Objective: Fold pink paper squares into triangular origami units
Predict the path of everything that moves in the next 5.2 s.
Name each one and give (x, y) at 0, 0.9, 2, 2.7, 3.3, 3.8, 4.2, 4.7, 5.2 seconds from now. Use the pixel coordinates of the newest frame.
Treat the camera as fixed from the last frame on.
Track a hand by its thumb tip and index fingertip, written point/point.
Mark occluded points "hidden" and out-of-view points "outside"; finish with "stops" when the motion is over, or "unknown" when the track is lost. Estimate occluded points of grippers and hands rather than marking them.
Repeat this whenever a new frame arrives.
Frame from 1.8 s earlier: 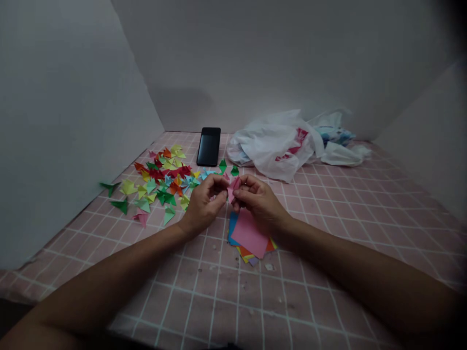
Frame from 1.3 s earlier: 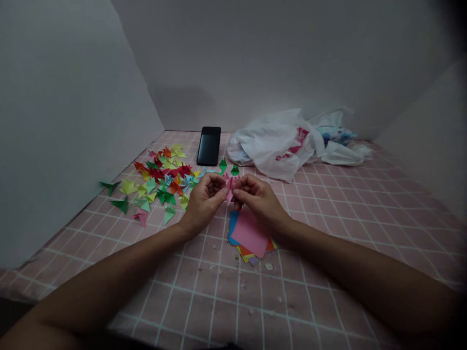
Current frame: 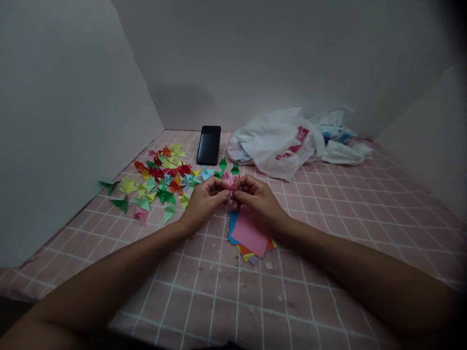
left hand: (233, 193)/(228, 188) (230, 187)/(225, 186) (236, 188)/(230, 197) (233, 190)/(231, 181) (229, 184)/(227, 188) (231, 185)/(226, 189) (232, 189)/(228, 194) stops
right hand: (229, 193)/(235, 190) (232, 193)/(233, 191) (234, 182)/(239, 192) (236, 180)/(242, 188) (233, 182)/(235, 185) (233, 188)/(233, 182) (231, 189)/(232, 187) (231, 190)/(233, 183) (232, 185)/(238, 192)

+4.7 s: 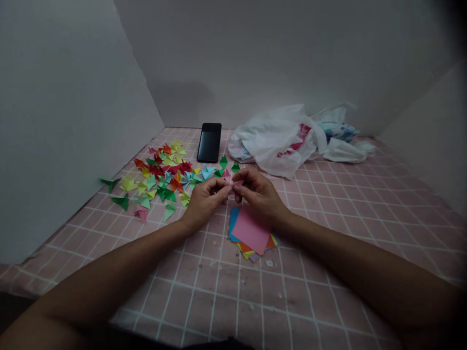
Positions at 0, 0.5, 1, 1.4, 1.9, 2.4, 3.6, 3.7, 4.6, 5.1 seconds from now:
folded pink origami paper: (231, 187) (233, 186) (230, 182) (231, 187) (232, 190) (228, 198) (224, 191) (224, 190) (228, 185) (230, 187)
left hand: (234, 187)/(231, 191) (235, 187)/(229, 194) (229, 176)/(232, 187) (235, 183)/(229, 189) (236, 188)/(230, 194) (230, 183)/(227, 194) (227, 177)/(220, 186) (226, 176)/(220, 185) (232, 182)/(230, 189) (234, 184)/(228, 190)
right hand: (231, 187)/(234, 181) (233, 183)/(238, 190) (239, 186)/(227, 188) (232, 184)/(235, 189) (235, 192)/(240, 199) (228, 192)/(235, 199) (222, 197)/(230, 206) (223, 195)/(231, 206) (228, 188)/(236, 193) (230, 189)/(238, 193)

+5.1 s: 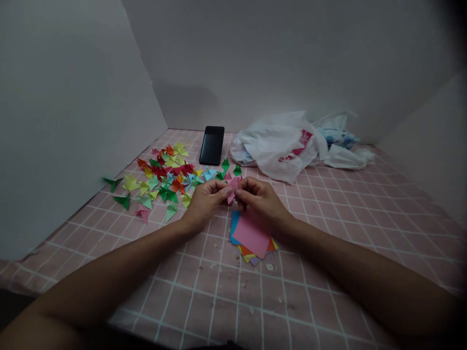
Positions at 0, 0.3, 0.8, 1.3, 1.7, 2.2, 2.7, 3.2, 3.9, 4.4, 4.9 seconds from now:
left hand: (236, 187)/(230, 193) (236, 189)/(228, 190) (233, 185)/(229, 182) (232, 185)/(225, 181) (232, 190)/(229, 187) (235, 191)/(229, 186) (235, 191)/(230, 187) (237, 189)/(232, 186) (233, 189)/(232, 189) (233, 190)/(231, 185) (230, 190)/(228, 188)
right hand: (233, 192)/(240, 195) (235, 188)/(241, 191) (235, 186)/(237, 191) (236, 187)/(238, 190) (235, 188)/(240, 185) (238, 188)/(241, 188) (238, 189)/(240, 190) (238, 189)/(238, 192) (237, 186)/(234, 185) (237, 184)/(236, 183) (236, 188)/(240, 185)

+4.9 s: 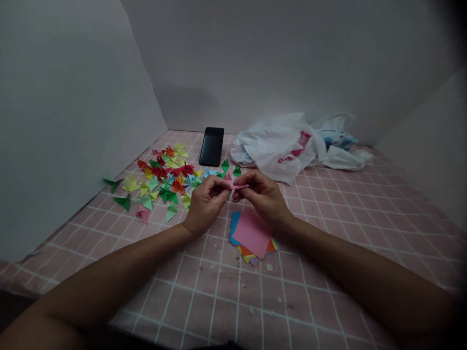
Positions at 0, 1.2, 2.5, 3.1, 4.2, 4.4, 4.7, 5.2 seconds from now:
left hand: (230, 191)/(228, 188) (235, 187)/(228, 182) (233, 191)/(229, 190) (233, 191)/(232, 187) (230, 192)/(231, 194) (229, 194)/(231, 195) (229, 194)/(231, 197) (236, 197)/(235, 197)
right hand: (236, 189)/(240, 186) (236, 187)/(235, 187) (237, 192)/(240, 194) (236, 192)/(241, 196) (240, 192)/(241, 190) (241, 191)/(242, 193) (242, 191)/(241, 193) (240, 191)/(237, 191)

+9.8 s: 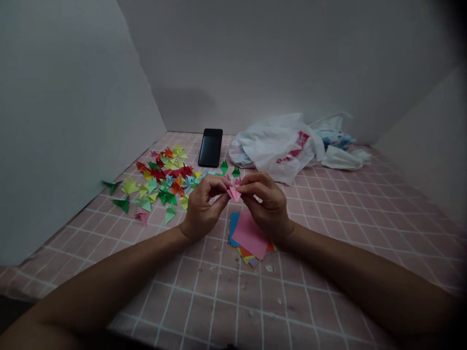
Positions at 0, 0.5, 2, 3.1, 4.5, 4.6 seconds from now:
folded pink origami paper: (234, 193) (235, 194) (255, 221) (252, 218) stops
left hand: (233, 192)/(226, 192) (232, 195)/(232, 198) (263, 228)/(253, 220) (255, 220)/(251, 221) (252, 223)/(247, 228) (255, 223)/(248, 227)
right hand: (242, 190)/(235, 194) (244, 196)/(234, 197) (252, 227)/(255, 222) (257, 224)/(259, 220) (251, 230)/(257, 237) (252, 230)/(260, 239)

